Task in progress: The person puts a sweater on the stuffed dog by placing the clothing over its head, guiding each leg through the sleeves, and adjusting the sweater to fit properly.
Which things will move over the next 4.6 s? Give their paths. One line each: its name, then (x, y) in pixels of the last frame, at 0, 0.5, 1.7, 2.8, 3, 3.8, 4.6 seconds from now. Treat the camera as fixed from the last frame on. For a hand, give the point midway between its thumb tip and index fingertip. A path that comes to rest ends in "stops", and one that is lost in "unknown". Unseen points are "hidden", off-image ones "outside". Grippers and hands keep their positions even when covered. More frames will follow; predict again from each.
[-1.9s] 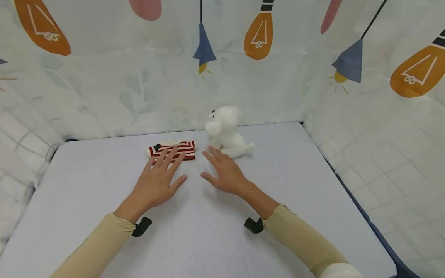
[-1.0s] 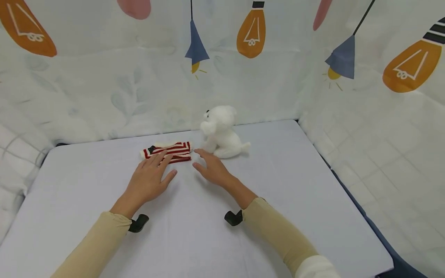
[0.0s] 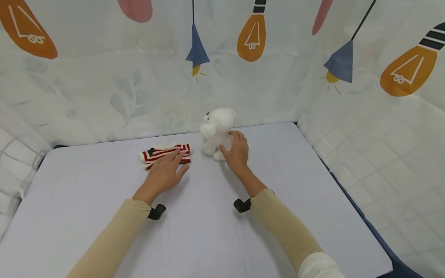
white stuffed dog: (220, 135) (220, 135) (221, 138) (206, 147) (203, 143) (206, 139) (207, 138)
left hand: (177, 161) (181, 158) (183, 149) (196, 158) (193, 153) (191, 148) (193, 143)
right hand: (217, 139) (216, 138) (214, 143) (203, 152) (204, 147) (204, 146) (209, 143)

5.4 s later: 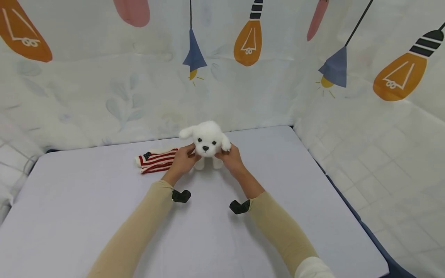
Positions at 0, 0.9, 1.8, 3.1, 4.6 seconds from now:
red and white striped sweater: (160, 160) (160, 160) (163, 160) (162, 171) (176, 175)
left hand: (193, 149) (186, 153) (156, 160) (144, 165) (164, 173)
right hand: (208, 149) (207, 162) (177, 169) (163, 165) (175, 162)

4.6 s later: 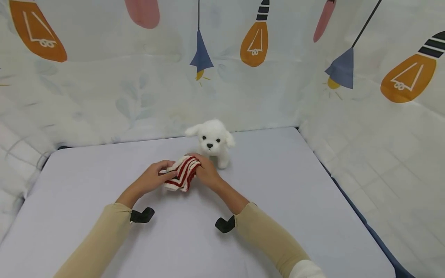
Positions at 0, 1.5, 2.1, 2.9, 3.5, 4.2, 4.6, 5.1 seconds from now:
red and white striped sweater: (182, 173) (189, 181) (187, 181) (191, 183) (192, 183) (195, 177) (197, 174) (203, 162)
left hand: (170, 171) (171, 171) (178, 168) (173, 173) (185, 173) (184, 172) (184, 168) (190, 164)
right hand: (181, 160) (183, 170) (176, 172) (190, 177) (186, 175) (190, 176) (193, 175) (203, 162)

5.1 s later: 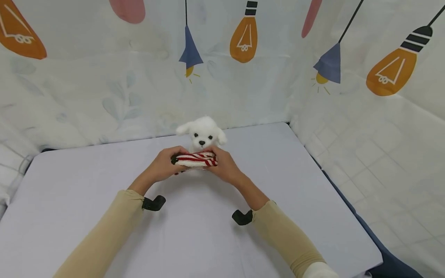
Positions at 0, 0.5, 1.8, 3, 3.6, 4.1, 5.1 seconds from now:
white stuffed dog: (204, 139) (204, 139) (204, 137) (204, 154) (209, 162) (210, 156) (209, 163)
red and white striped sweater: (195, 160) (200, 155) (204, 146) (203, 151) (208, 157) (210, 149) (208, 153)
left hand: (182, 162) (186, 154) (185, 135) (182, 152) (192, 164) (191, 153) (194, 160)
right hand: (195, 161) (204, 155) (205, 138) (205, 152) (212, 165) (212, 152) (211, 160)

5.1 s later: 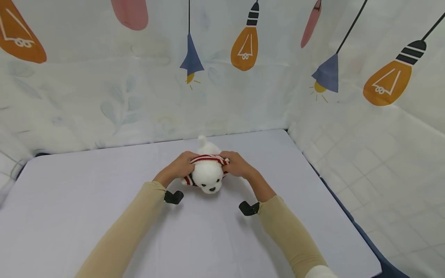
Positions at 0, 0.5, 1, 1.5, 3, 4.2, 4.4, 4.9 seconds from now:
white stuffed dog: (209, 168) (208, 170) (206, 164) (206, 163) (202, 149) stops
red and white striped sweater: (207, 159) (209, 161) (211, 153) (213, 152) (203, 149) (206, 149) stops
left hand: (193, 166) (192, 168) (187, 160) (186, 164) (184, 155) stops
right hand: (211, 166) (212, 165) (211, 160) (211, 161) (204, 152) (205, 150) (201, 150) (188, 168)

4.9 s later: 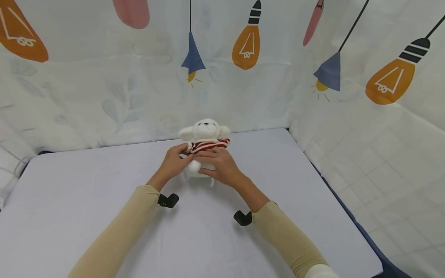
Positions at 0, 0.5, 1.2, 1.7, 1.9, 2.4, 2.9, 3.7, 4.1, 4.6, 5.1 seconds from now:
red and white striped sweater: (208, 146) (206, 147) (209, 149) (211, 149) (210, 150) (211, 150) (211, 153) (211, 154) (208, 153) (202, 151) (202, 145)
left hand: (185, 155) (185, 157) (190, 155) (192, 162) (189, 162) (188, 160) (186, 160) (185, 158) (182, 155) (178, 154) (191, 155)
right hand: (189, 166) (190, 163) (197, 158) (198, 162) (197, 162) (202, 164) (208, 165) (213, 147) (211, 146) (208, 147) (203, 148)

